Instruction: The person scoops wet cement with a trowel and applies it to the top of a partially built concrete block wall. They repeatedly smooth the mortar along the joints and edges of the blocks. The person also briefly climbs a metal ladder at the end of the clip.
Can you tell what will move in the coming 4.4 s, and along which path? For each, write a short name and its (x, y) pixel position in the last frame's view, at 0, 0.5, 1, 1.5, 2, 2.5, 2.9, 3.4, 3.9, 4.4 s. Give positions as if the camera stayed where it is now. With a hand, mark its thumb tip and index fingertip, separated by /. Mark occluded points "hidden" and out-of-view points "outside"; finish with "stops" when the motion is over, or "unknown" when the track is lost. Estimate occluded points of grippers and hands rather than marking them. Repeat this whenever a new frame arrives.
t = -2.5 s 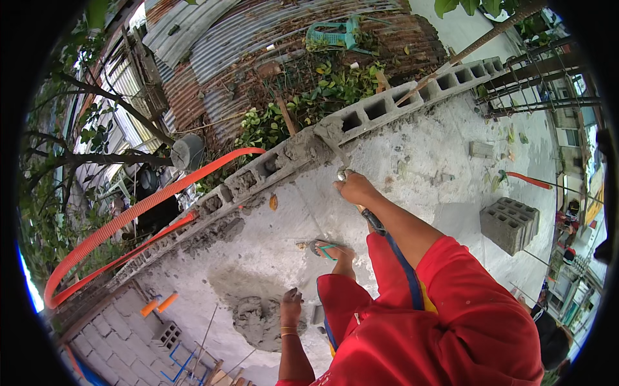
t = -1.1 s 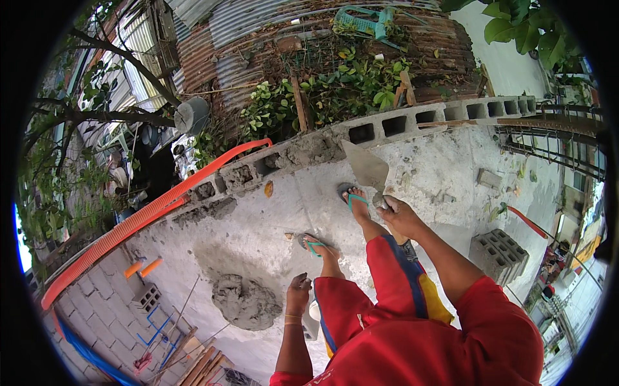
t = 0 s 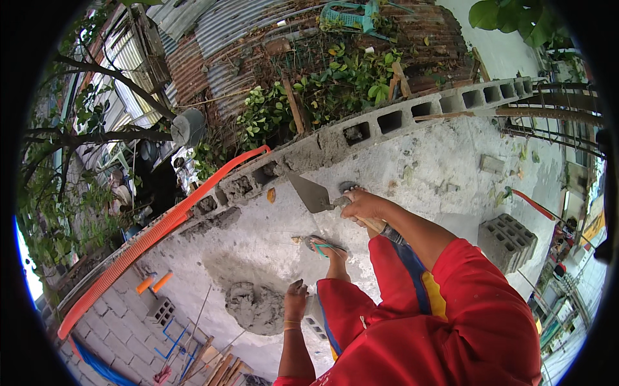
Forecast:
pointed metal trowel with wooden handle: (337, 203) (381, 182) (378, 197) (352, 178) (286, 212) (265, 295) (269, 282) (269, 297) (272, 298) (337, 202)
left hand: (305, 287)/(303, 281) (312, 277)/(311, 271) (302, 287)/(301, 280) (291, 308)/(291, 303) (287, 306)/(288, 301) (295, 294)/(298, 288) (277, 300)/(278, 294) (278, 299)/(280, 294) (304, 294)/(304, 290) (306, 311)/(305, 307)
right hand: (345, 214)/(341, 206) (382, 191)/(382, 189) (378, 205)/(379, 206) (367, 190)/(373, 175) (299, 223)/(303, 216) (264, 301)/(267, 289) (269, 288)/(271, 276) (266, 303)/(273, 293) (273, 307)/(281, 293) (335, 219)/(353, 198)

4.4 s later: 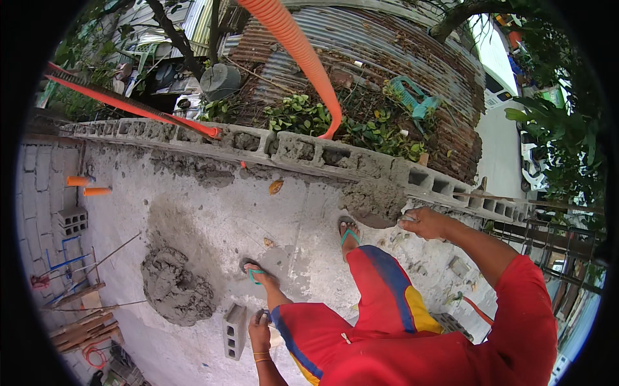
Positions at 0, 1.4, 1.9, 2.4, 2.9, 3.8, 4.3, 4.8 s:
pointed metal trowel with wooden handle: (399, 214) (460, 224) (422, 201) (242, 245) (179, 251) (194, 276) (206, 261) (194, 283)
left hand: (265, 316)/(263, 311) (273, 318)/(271, 311) (275, 319)/(272, 312) (257, 295)/(255, 287) (217, 291)/(217, 285) (218, 285)/(220, 280) (219, 288)/(223, 283) (232, 289)/(232, 282)
right hand: (397, 225)/(405, 220) (452, 235)/(459, 233) (416, 218)/(424, 207) (246, 258)/(250, 243) (181, 254)/(180, 247) (196, 283)/(199, 274) (208, 267)/(212, 266) (198, 289)/(199, 286)

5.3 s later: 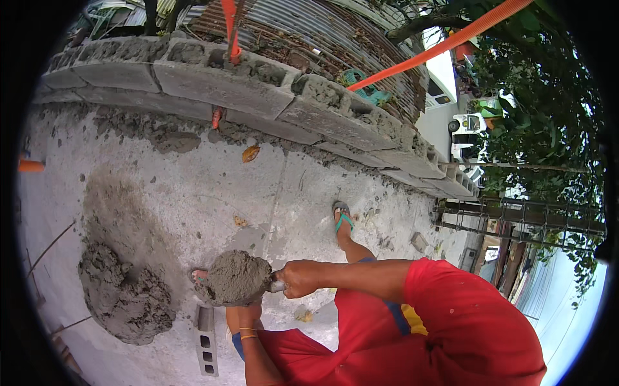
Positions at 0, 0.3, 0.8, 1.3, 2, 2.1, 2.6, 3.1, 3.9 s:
pointed metal trowel with wooden handle: (269, 283) (413, 243) (461, 208) (456, 177) (450, 177) (452, 182) (424, 210) (149, 258) (98, 237)
left hand: (262, 297)/(253, 288) (290, 281)/(282, 275) (330, 272)/(321, 268) (331, 282)/(322, 278) (347, 267)/(338, 264) (351, 267)/(341, 263) (297, 295)/(288, 289) (193, 312)/(190, 305) (152, 263)/(157, 260)
right hand: (290, 289)/(287, 282) (423, 255)/(423, 250) (466, 223)/(461, 220) (462, 183)/(459, 178) (452, 184)/(449, 175) (454, 190)/(453, 183) (427, 225)/(429, 212) (164, 271)/(156, 252) (99, 231)/(97, 229)

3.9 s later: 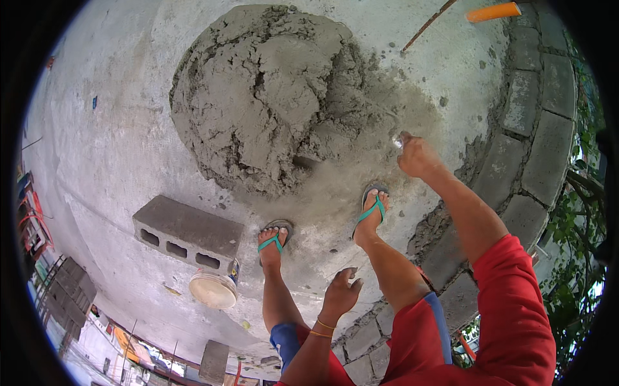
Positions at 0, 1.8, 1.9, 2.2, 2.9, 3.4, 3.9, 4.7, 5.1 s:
pointed metal trowel with wooden handle: (392, 133) (330, 201) (333, 206) (333, 191) (332, 280) outside outside outside outside
left hand: (361, 280)/(354, 271) (345, 300)/(339, 286) (345, 302)/(339, 289) (345, 313)/(342, 298) (300, 311)/(298, 293) (152, 307)/(148, 289) outside outside outside
right hand: (404, 155)/(404, 141) (326, 195)/(326, 209) (330, 205)/(329, 217) (322, 200)/(325, 203) (323, 308)/(321, 295) outside outside outside outside

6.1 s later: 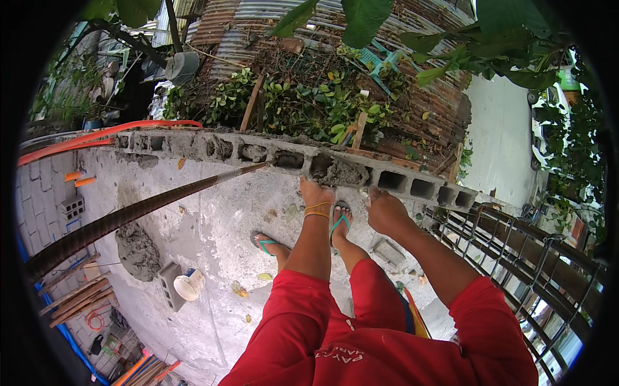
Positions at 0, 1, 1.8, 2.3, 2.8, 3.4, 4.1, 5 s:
pointed metal trowel with wooden handle: (371, 191) (348, 209) (127, 252) (125, 235) (154, 238) (139, 244) (146, 242) (135, 237)
left hand: (300, 174)/(317, 163) (257, 232)/(278, 223) (148, 317)/(151, 316) (133, 261)/(136, 257) (143, 261)/(146, 258) (140, 256)/(144, 253) (140, 257)/(144, 253) (152, 267)/(154, 268)
right hand: (368, 210)/(376, 195) (339, 226)/(355, 211) (131, 264)/(132, 246) (126, 240)/(126, 230) (158, 239)/(157, 239) (139, 249)/(141, 241) (146, 248)/(150, 245) (135, 247)/(139, 239)

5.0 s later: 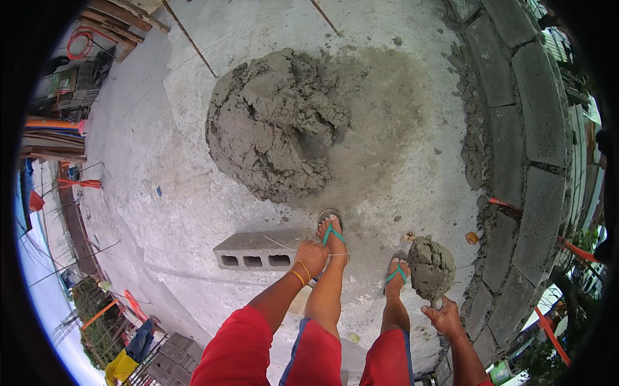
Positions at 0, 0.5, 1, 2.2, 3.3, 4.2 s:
pointed metal trowel with wooden handle: (435, 294) (460, 372) outside outside outside (479, 384)
thin pale piece of wire: (308, 252) (177, 356) hidden hidden hidden hidden
left hand: (322, 255)/(320, 256) (186, 347)/(191, 344) unknown
right hand: (422, 309)/(429, 298) outside/(449, 384) outside outside outside outside/(476, 385)

